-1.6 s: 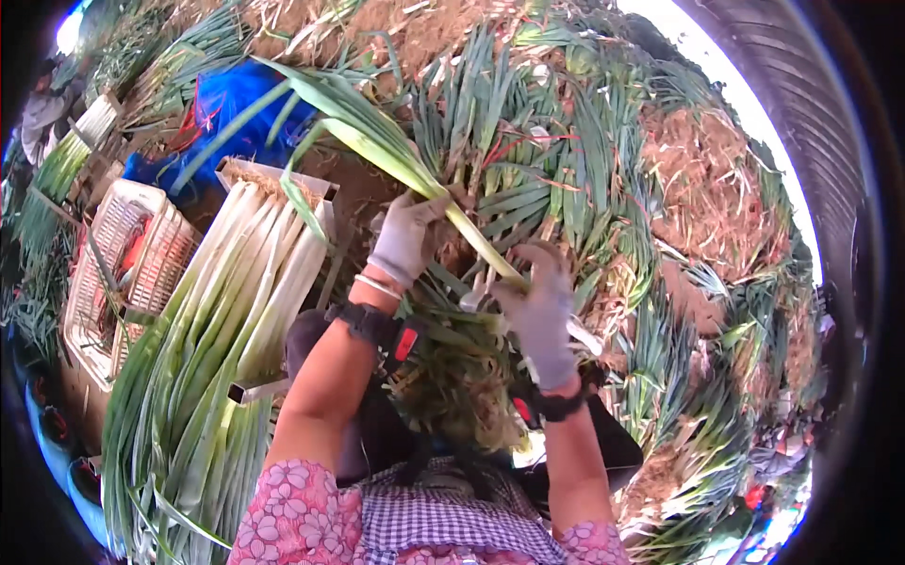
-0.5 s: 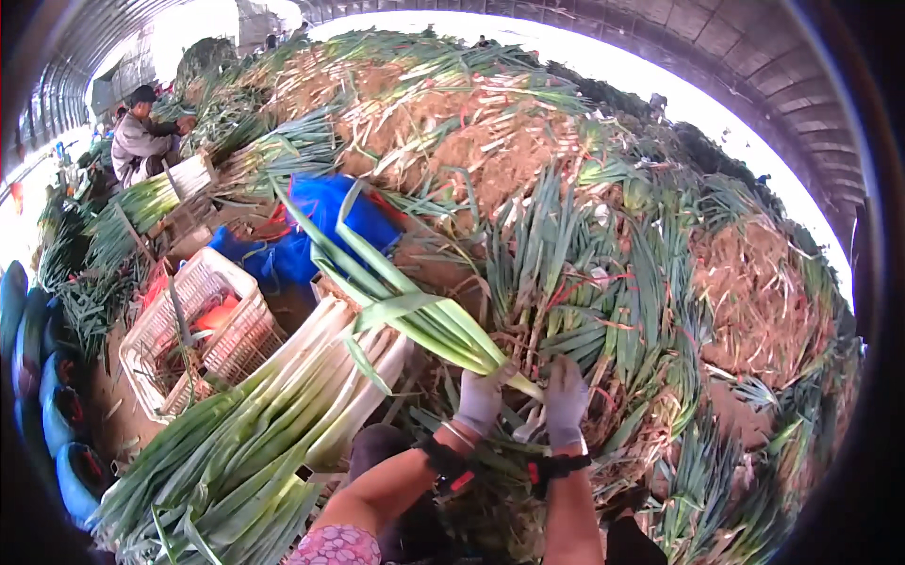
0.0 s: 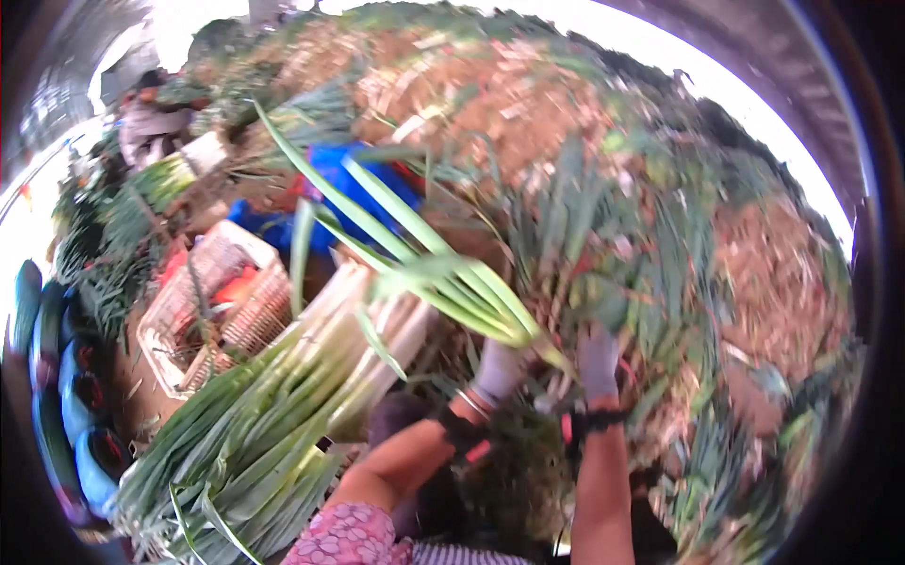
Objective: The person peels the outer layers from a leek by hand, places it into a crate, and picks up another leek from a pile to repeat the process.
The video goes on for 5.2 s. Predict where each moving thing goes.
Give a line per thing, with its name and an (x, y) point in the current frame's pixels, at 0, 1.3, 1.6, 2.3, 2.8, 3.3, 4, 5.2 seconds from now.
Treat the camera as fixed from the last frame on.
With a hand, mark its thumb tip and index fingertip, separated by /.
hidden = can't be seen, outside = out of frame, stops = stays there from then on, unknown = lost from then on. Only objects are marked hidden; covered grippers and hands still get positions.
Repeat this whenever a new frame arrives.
long leek with curved white stalk: (529, 336) (518, 322) (520, 319) (516, 321) (492, 307) (505, 309) (474, 293) (488, 294)
left hand: (545, 339)/(541, 315) (535, 326)/(533, 324) (539, 318)/(538, 318) (533, 322)/(531, 320) (500, 294)/(501, 300) (509, 300)/(522, 291) (474, 269)/(495, 275) (559, 327)/(576, 334)
right hand: (583, 328)/(584, 321) (563, 379)/(564, 373) (569, 381)/(576, 375) (564, 377)/(572, 381) (676, 409)/(675, 409) (599, 405)/(608, 383) (567, 445)/(567, 432) (566, 383)/(564, 382)

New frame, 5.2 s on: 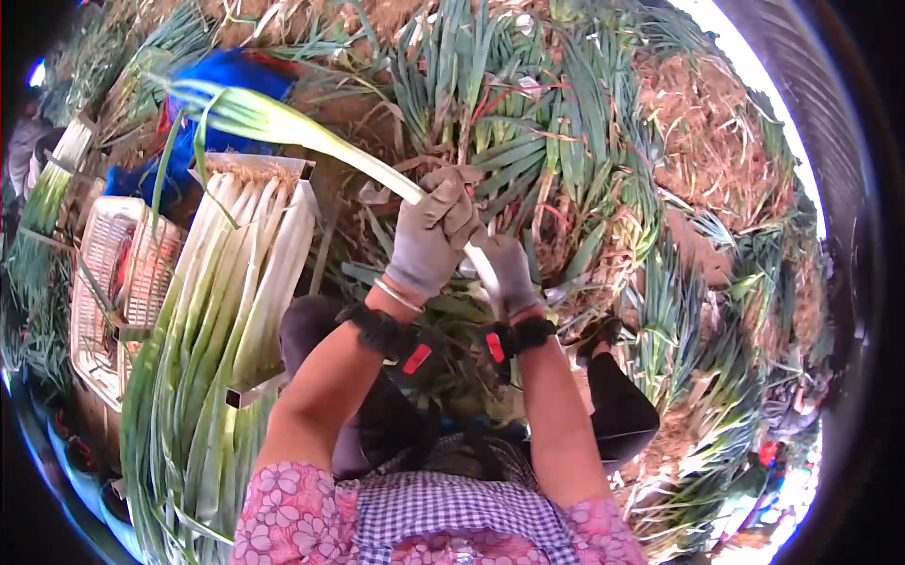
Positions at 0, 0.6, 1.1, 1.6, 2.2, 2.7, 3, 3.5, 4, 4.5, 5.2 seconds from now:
long leek with curved white stalk: (353, 158) (333, 141) (334, 142) (380, 193) (382, 153) (523, 320) (336, 186) (188, 327) hidden hidden hidden
thick leek with broad green leaves: (550, 167) (550, 167) (550, 167) (550, 167) (550, 167) (550, 167) (550, 167) (550, 167) (550, 167) (582, 82) (625, 251)
left hand: (447, 176)/(474, 182) (372, 150)/(398, 145) (374, 154)/(399, 140) (401, 179)/(411, 184) (411, 149)/(437, 146) (522, 327)/(535, 296) (302, 197)/(316, 152) (211, 365)/(190, 332) (444, 253)/(447, 214) (444, 275)/(442, 239) (462, 220)/(468, 225)
right hand: (482, 243)/(479, 242) (571, 308)/(547, 307) (518, 333)/(518, 330) (476, 370)/(469, 360) (481, 360)/(479, 338) (631, 339)/(625, 324) (744, 298)/(722, 244) (532, 263)/(521, 253) (503, 260)/(503, 256) (502, 227)/(498, 230) (498, 363)/(487, 356)

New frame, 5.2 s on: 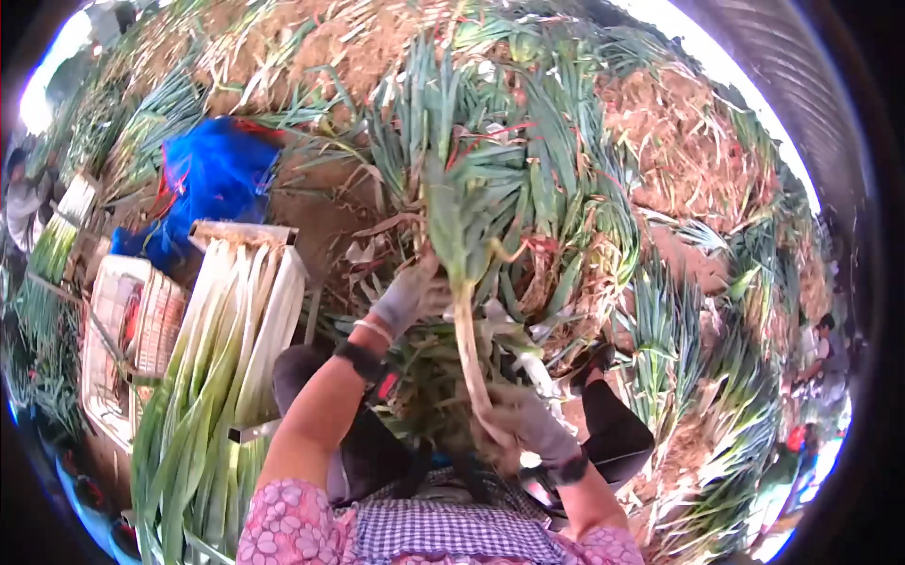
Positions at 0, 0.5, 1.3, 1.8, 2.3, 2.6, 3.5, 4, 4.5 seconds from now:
thick leek with broad green leaves: (461, 280) (375, 282) (418, 264) (406, 268) (369, 235) (364, 252) (338, 245) (353, 250) (355, 265)
left hand: (443, 268)/(450, 272) (393, 232)/(407, 227) (421, 244)/(423, 223) (420, 256)/(421, 245) (384, 215)/(386, 203) (390, 227)/(407, 220) (342, 215)/(370, 197) (376, 232)/(408, 203) (362, 226)/(420, 204)
right hand: (482, 397)/(473, 392) (413, 298)/(410, 285) (439, 299)/(458, 266) (423, 282)/(437, 266) (510, 404)/(523, 389) (436, 296)/(446, 285) (517, 350)/(523, 343) (435, 284)/(434, 279) (413, 316)/(409, 304)

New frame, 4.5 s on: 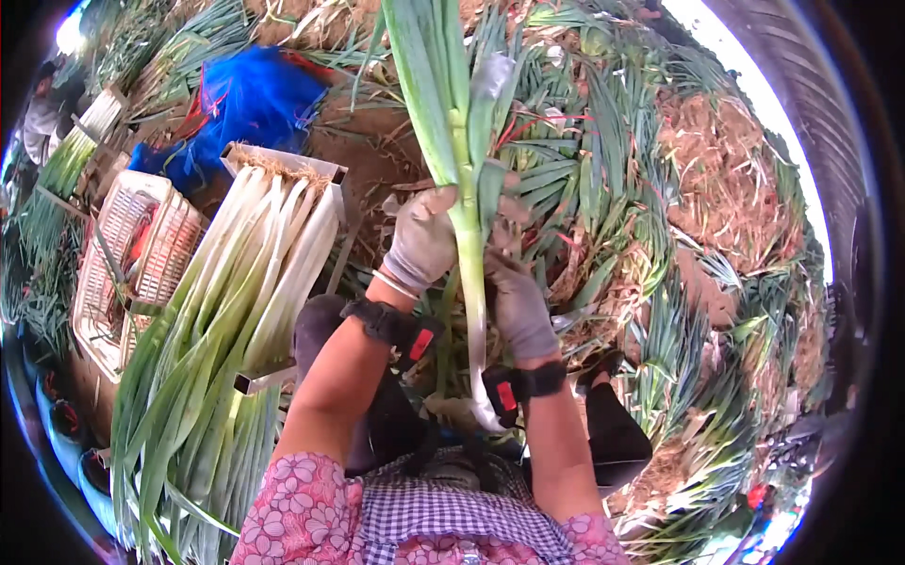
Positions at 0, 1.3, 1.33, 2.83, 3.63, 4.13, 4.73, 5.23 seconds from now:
thick leek with broad green leaves: (467, 219) (407, 190) (401, 190) (419, 198) (449, 197) (554, 368) (155, 232) (203, 302)
left hand: (447, 178)/(503, 170) (413, 177)/(425, 176) (412, 180)/(424, 179) (428, 185)/(438, 182) (475, 181)/(498, 178) (535, 371)/(560, 316) (103, 326)/(64, 261) (178, 350)/(162, 352)
right hand: (467, 285)/(462, 272) (548, 341)/(548, 332) (544, 334)/(546, 322) (543, 369)/(561, 350) (539, 382)/(558, 354) (664, 375)/(660, 361) (657, 306)/(652, 272) (534, 311)/(523, 299)

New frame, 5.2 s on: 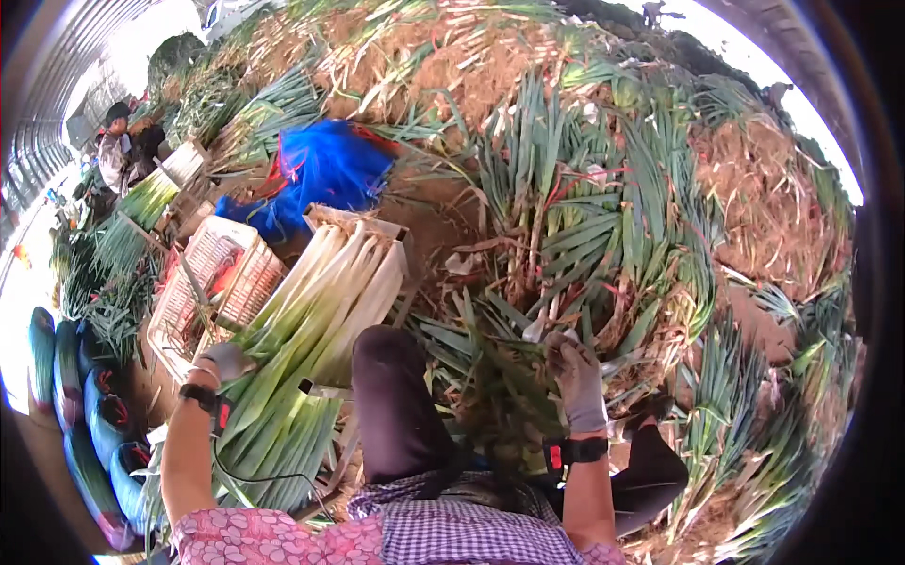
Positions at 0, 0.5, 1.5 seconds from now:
thick leek with broad green leaves: (283, 328) (286, 310) hidden
left hand: (254, 361)/(238, 362) (252, 364)/(234, 357) (523, 350)/(525, 335)
right hand: (569, 347)/(560, 338) (507, 345)/(501, 342) (609, 338)/(608, 349)

